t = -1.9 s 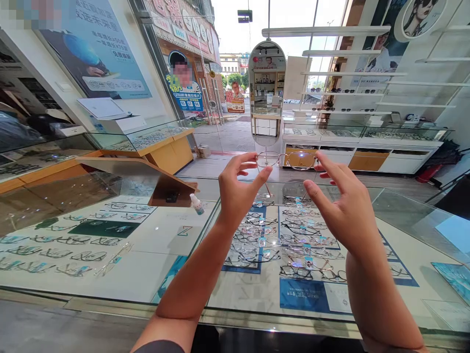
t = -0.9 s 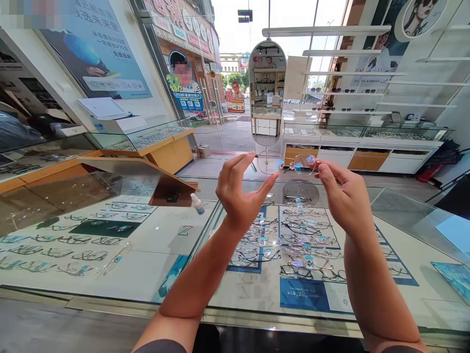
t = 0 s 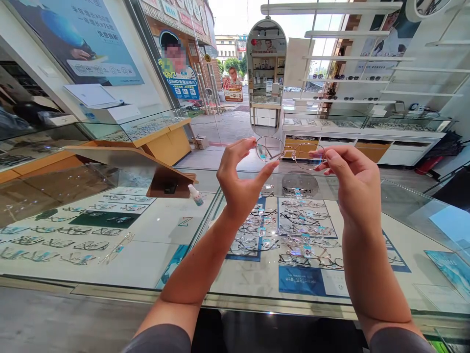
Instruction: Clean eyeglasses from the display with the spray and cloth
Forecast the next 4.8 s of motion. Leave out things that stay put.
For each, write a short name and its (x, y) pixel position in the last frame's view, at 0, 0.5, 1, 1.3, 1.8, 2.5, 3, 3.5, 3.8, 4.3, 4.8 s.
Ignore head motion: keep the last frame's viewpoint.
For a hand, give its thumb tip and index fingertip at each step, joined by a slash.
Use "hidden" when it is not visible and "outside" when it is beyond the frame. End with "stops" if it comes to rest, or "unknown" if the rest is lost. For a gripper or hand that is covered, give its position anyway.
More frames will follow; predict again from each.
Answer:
thin metal-framed eyeglasses: (289, 151) (292, 151) (294, 156) (295, 167) (295, 166) (296, 167) (296, 169) (297, 168) (298, 179) (285, 200) (278, 199)
left hand: (277, 164)/(256, 140) (281, 164)/(262, 142) (284, 169)/(270, 144) (293, 178)/(288, 153) (294, 177)/(284, 153) (293, 180)/(282, 153) (292, 181)/(282, 152) (291, 176)/(281, 151) (295, 182)/(282, 162) (282, 211)/(280, 208) (274, 196)/(271, 197)
right hand: (327, 152)/(319, 155) (326, 154)/(318, 148) (324, 154)/(317, 148) (308, 168)/(302, 173) (308, 168)/(304, 175) (302, 169)/(299, 177) (301, 171)/(299, 177) (299, 168)/(296, 173) (304, 170)/(301, 178) (294, 197)/(288, 200) (312, 204)/(319, 219)

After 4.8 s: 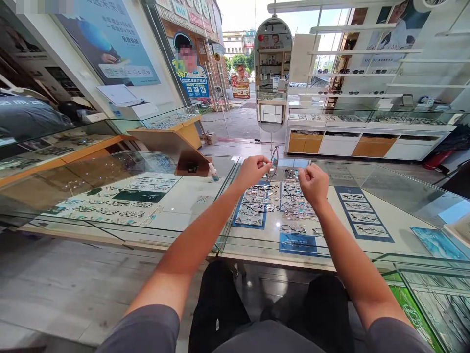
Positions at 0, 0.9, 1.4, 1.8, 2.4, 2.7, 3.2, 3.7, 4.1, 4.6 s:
thin metal-framed eyeglasses: (274, 162) (269, 172) (267, 170) (266, 168) (263, 164) stops
black-framed eyeglasses: hidden (270, 175) (270, 170) (274, 165) (279, 174) (277, 173) (286, 169) (281, 173) (285, 176) (284, 166)
left hand: (273, 165)/(271, 168) (263, 178)/(263, 178) (263, 170)/(264, 171) (273, 167)/(270, 169) (279, 176)/(276, 178) (278, 175)/(275, 177) (272, 174)/(270, 177) (278, 175)/(276, 179) (284, 181)/(282, 184) (274, 172)/(273, 175)
right hand: (301, 170)/(306, 182) (314, 174)/(321, 184) (314, 174)/(322, 184) (299, 172)/(306, 184) (279, 180)/(281, 184) (284, 179)/(284, 182) (301, 170)/(300, 172) (291, 175)/(292, 178) (287, 176)/(289, 175) (292, 178)/(293, 170)

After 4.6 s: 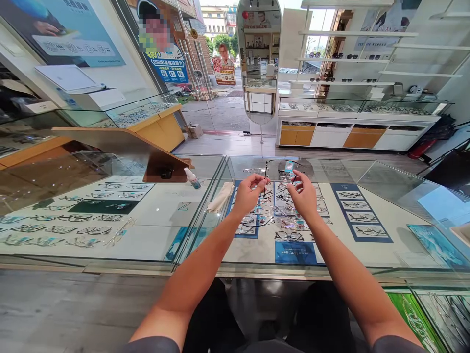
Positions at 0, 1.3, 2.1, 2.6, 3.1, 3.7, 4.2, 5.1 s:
black-framed eyeglasses: (280, 171) (295, 175) (305, 167) (300, 169) (285, 179) (287, 177) (290, 172) (289, 170)
small spray bottle: (192, 178) (192, 178) (194, 173) (245, 183) (257, 188) (261, 190) (239, 174) (198, 174)
left hand: (268, 180)/(266, 183) (240, 169)/(241, 168) (203, 175)/(200, 172) (234, 162)/(246, 189) (258, 172)/(262, 194) (264, 179)/(265, 197) (241, 167)/(245, 177) (207, 176)/(192, 167)
right hand: (289, 185)/(290, 174) (277, 191)/(275, 185) (289, 182)/(285, 179) (285, 185)/(280, 183) (277, 191)/(271, 194) (282, 187)/(275, 190) (289, 181)/(280, 183) (290, 180)/(283, 182)

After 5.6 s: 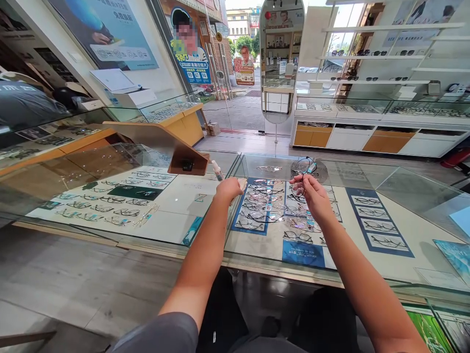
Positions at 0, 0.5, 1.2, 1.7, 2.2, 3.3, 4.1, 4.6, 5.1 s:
black-framed eyeglasses: (303, 169) (304, 169) (305, 168) (304, 169) (294, 176) (290, 178) (289, 180) (289, 181) (298, 176)
beige cleaning cloth: (241, 185) (238, 185) (239, 181) (269, 175) (279, 176) (285, 187) stops
left hand: (242, 195)/(240, 191) (235, 192)/(236, 191) (236, 176)/(233, 179) (254, 172)/(259, 166) (271, 185)/(274, 167) (287, 185)/(288, 181) (284, 178)/(288, 183) (280, 173)/(281, 185) (280, 173)/(282, 184)
right hand: (304, 179)/(295, 181) (303, 179)/(294, 181) (303, 179)/(295, 180) (301, 180)/(291, 184) (293, 187)/(284, 192) (288, 191)/(287, 202) (289, 192)/(285, 204) (285, 194)/(282, 207) (305, 182)/(295, 189)

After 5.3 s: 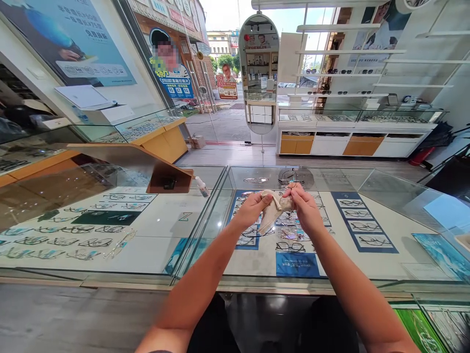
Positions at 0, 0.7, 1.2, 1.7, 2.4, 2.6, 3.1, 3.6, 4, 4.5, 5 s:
black-framed eyeglasses: (284, 191) (286, 190) (286, 190) (286, 190) (284, 193) (286, 194) (285, 194) (286, 190) (284, 191) (287, 192) (296, 180)
beige cleaning cloth: (272, 209) (279, 213) (276, 214) (280, 214) (277, 215) (280, 215) (280, 215) (274, 217) (278, 216) (277, 215) (266, 199)
left hand: (274, 195)/(276, 204) (288, 207)/(288, 196) (280, 199)/(281, 204) (280, 199)/(283, 207) (285, 207)/(285, 202) (282, 206)/(286, 203) (282, 213)/(288, 206) (282, 204)/(283, 199) (278, 198)/(279, 208) (281, 201)/(282, 201) (258, 184)/(264, 188)
right hand: (291, 191)/(283, 200) (284, 194)/(275, 200) (282, 198)/(266, 198) (282, 197)/(273, 198) (281, 197)/(275, 198) (283, 195)/(277, 196) (283, 196)/(277, 197) (280, 197)/(270, 198) (281, 197)/(273, 199) (280, 197)/(276, 200) (295, 187)/(290, 189)

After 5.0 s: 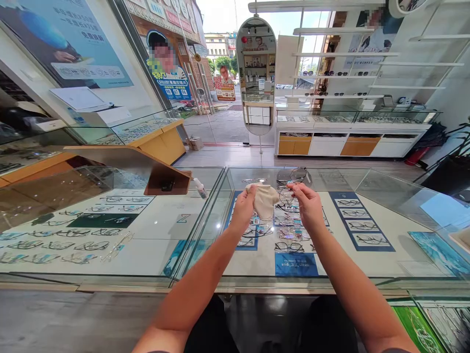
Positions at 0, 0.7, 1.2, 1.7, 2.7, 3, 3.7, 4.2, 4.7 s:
black-framed eyeglasses: (294, 180) (308, 181) (283, 188) (292, 184) (285, 191) (284, 196) (277, 184) (280, 146) (279, 150)
beige cleaning cloth: (264, 199) (283, 201) (266, 191) (271, 197) (210, 216) (210, 216) (210, 216) (210, 216) hidden
left hand: (257, 184)/(262, 188) (286, 210)/(287, 219) (268, 192)/(274, 192) (270, 197)/(274, 201) (259, 194)/(254, 175) (275, 208)/(271, 186) (263, 182)/(253, 169) (273, 152)/(256, 142) (269, 160)/(255, 143)
right hand: (292, 188)/(287, 189) (291, 189)/(289, 196) (275, 200)/(278, 206) (281, 196)/(282, 203) (287, 194)/(287, 203) (279, 202)/(282, 212) (304, 180)/(300, 186) (294, 156)/(306, 141) (296, 160)/(306, 147)

